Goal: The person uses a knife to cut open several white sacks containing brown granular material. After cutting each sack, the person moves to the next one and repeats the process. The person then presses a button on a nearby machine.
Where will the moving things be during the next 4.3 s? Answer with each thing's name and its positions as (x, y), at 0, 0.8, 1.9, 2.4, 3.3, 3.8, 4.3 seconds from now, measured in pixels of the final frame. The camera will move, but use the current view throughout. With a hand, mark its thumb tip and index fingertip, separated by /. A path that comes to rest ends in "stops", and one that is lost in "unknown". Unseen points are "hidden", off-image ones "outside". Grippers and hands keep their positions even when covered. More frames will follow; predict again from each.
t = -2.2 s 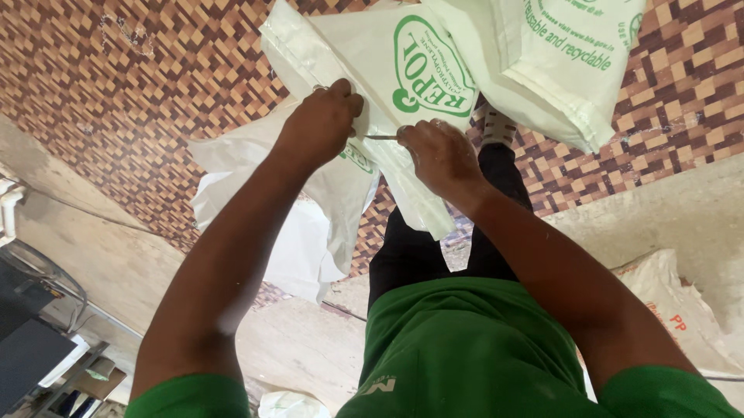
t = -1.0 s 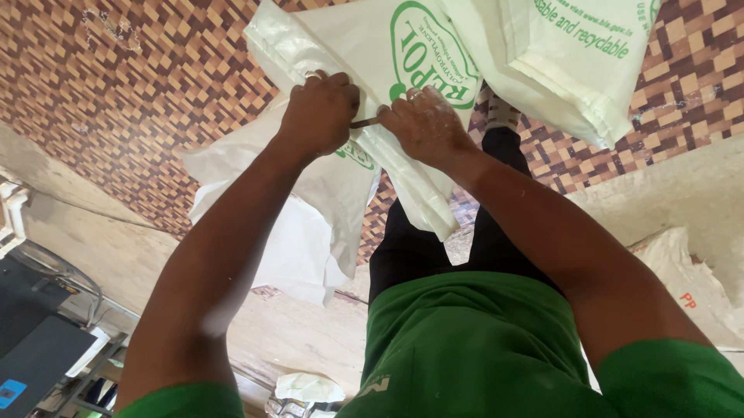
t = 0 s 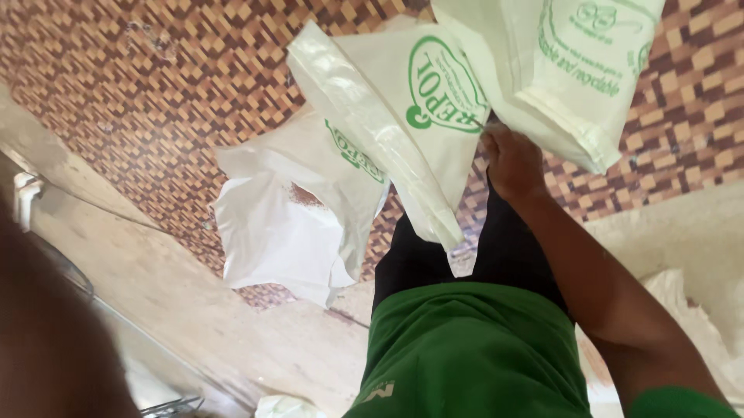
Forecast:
flat metal knife: (409, 112) (386, 102) (345, 24) (357, 29) (493, 123) (413, 108) (439, 117)
white sack with green print: (395, 116) (395, 116) (389, 134) (379, 142) (387, 166) (385, 167) (374, 153)
left hand: (41, 91)/(49, 76) (402, 267)/(400, 261) (314, 54)/(320, 51) (257, 84)/(268, 77) outside (447, 268)/(440, 260) (409, 170)/(403, 161)
right hand: (486, 137)/(486, 135) (380, 145)/(388, 119) (332, 72)/(340, 49) (336, 74)/(347, 47) (486, 170)/(496, 144) (413, 148)/(414, 120) (435, 151)/(442, 132)

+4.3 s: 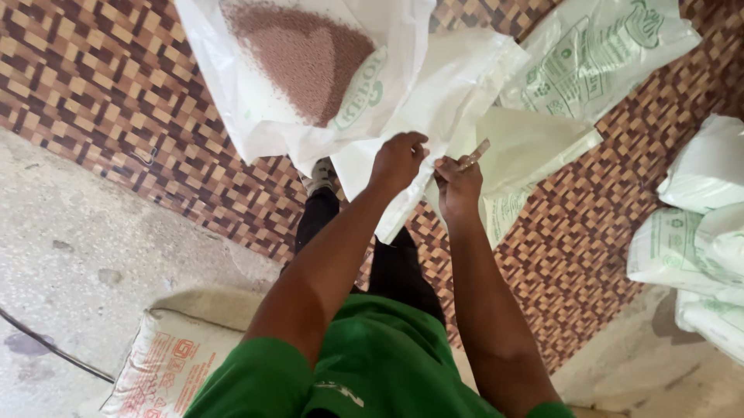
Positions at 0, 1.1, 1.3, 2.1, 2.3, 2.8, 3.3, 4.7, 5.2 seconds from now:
flat metal knife: (474, 156) (474, 140) (484, 139) (533, 160) (574, 188) (610, 189) (647, 190) (469, 270) hidden
white sack with green print: (430, 116) (420, 125) (420, 126) (412, 136) (418, 140) (419, 144) (405, 172) stops
white sack with green print: (511, 163) (511, 163) (511, 163) (511, 163) (511, 163) (511, 163) (511, 163) (507, 185) (509, 198)
left hand: (425, 153)/(424, 143) (247, 294)/(244, 291) (263, 304)/(252, 297) (322, 160)/(322, 161) (323, 155)/(321, 153) (394, 252)/(389, 250) (449, 296)/(438, 285) (461, 277)/(459, 275) (460, 279)/(460, 278)
right hand: (440, 164)/(458, 162) (441, 158)/(460, 149) (447, 158)/(466, 151) (494, 174)/(516, 170) (530, 191)/(560, 183) (506, 70)/(506, 55) (605, 193)/(622, 188) (480, 277)/(480, 269) (469, 276)/(471, 271)

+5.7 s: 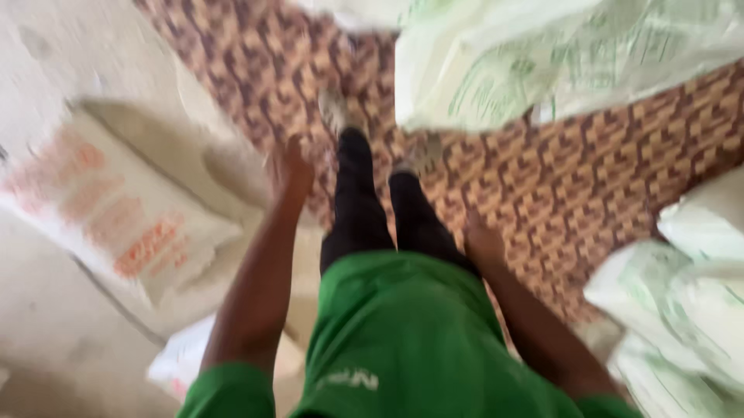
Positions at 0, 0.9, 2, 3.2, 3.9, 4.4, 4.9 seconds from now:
flat metal knife: hidden (459, 129) (486, 128) (425, 122) (426, 115) (414, 117) (406, 112)
white sack with green print: (488, 67) (478, 87) (468, 78) (464, 68) (457, 73) (463, 87) (460, 79)
left hand: (332, 167)/(327, 153) (403, 145)/(393, 126) (403, 141)/(410, 121) (405, 148)/(397, 141) (424, 146)/(427, 143) (423, 139)/(425, 136) (427, 132)/(427, 128)
right hand: (471, 243)/(476, 221) (423, 139)/(438, 137) (451, 140)/(464, 130) (435, 130)/(438, 125) (422, 139)/(425, 129) (418, 140)/(421, 129) (412, 135)/(414, 119)

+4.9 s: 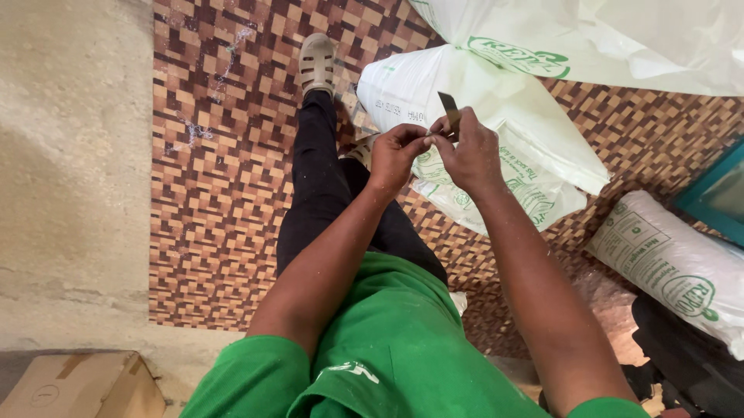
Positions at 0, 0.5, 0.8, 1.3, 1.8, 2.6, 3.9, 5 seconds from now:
flat metal knife: (451, 114) (470, 105) (496, 102) (499, 119) (465, 142) (444, 139) (445, 134) (460, 165)
white sack with green print: (482, 130) (481, 131) (483, 129) (507, 134) (519, 135) (530, 130) (536, 134) (543, 128)
left hand: (429, 140)/(428, 135) (438, 141)/(438, 139) (443, 144)/(437, 135) (449, 133)/(450, 121) (427, 115)/(419, 117) (407, 124)/(409, 119) (417, 122)/(422, 114) (445, 121)/(437, 119)
right hand: (432, 135)/(449, 126) (444, 133)/(457, 123) (464, 137)/(482, 125) (471, 133)/(481, 129) (477, 154)/(476, 146) (457, 171)/(459, 141) (469, 159)/(462, 134) (478, 198)/(478, 169)

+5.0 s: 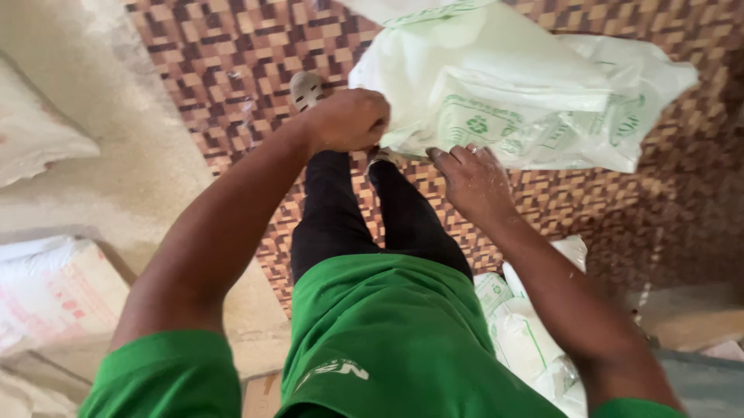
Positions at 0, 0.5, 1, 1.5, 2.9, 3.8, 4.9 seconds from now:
flat metal knife: (418, 158) (617, 163) (629, 143) (586, 106) (545, 96) hidden (625, 65)
white sack with green print: (482, 81) (484, 85) (536, 92) (586, 91) (558, 97) (577, 88) (510, 78)
left hand: (377, 130)/(372, 130) (552, 104)/(550, 72) (588, 85)/(577, 78) (613, 81)/(602, 77) (597, 81)/(602, 85) (610, 67)/(607, 64) (555, 97)/(542, 112)
right hand: (452, 180)/(438, 152) (604, 175)/(594, 168) (631, 150)/(618, 147) (593, 122)/(595, 115) (555, 107)/(556, 100) (582, 91)/(576, 85) (592, 100)/(604, 81)

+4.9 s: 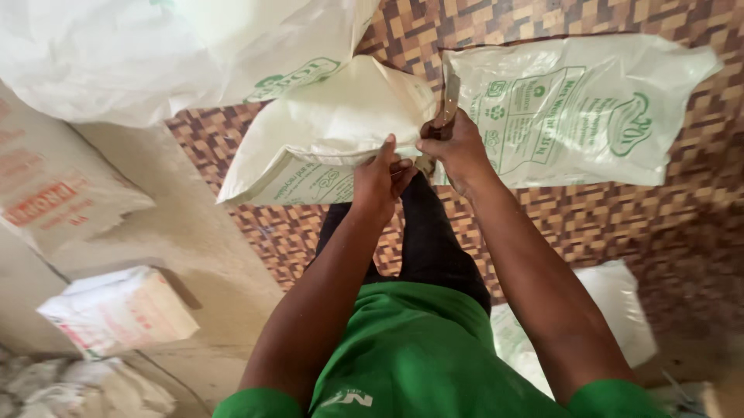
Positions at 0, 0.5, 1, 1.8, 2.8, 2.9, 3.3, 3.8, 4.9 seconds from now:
flat metal knife: (448, 104) (412, 126) (413, 90) (415, 87) (412, 76) (435, 72) (466, 154) (454, 149) (450, 155)
white sack with green print: (331, 134) (308, 139) (301, 143) (301, 147) (299, 151) (295, 153) (303, 144) (317, 145) (314, 144)
left hand: (388, 143)/(397, 154) (393, 148)/(402, 152) (393, 152)/(402, 150) (393, 152)/(402, 153) (385, 154)/(385, 162) (379, 161)/(369, 158) (390, 143)/(391, 139) stops
right hand: (420, 142)/(433, 122) (417, 149)/(424, 140) (397, 139)/(408, 121) (403, 134)/(412, 115) (400, 124)/(407, 110) (410, 113)/(425, 99) (421, 160)/(443, 161) (403, 147)/(429, 152) (409, 160)/(426, 160)

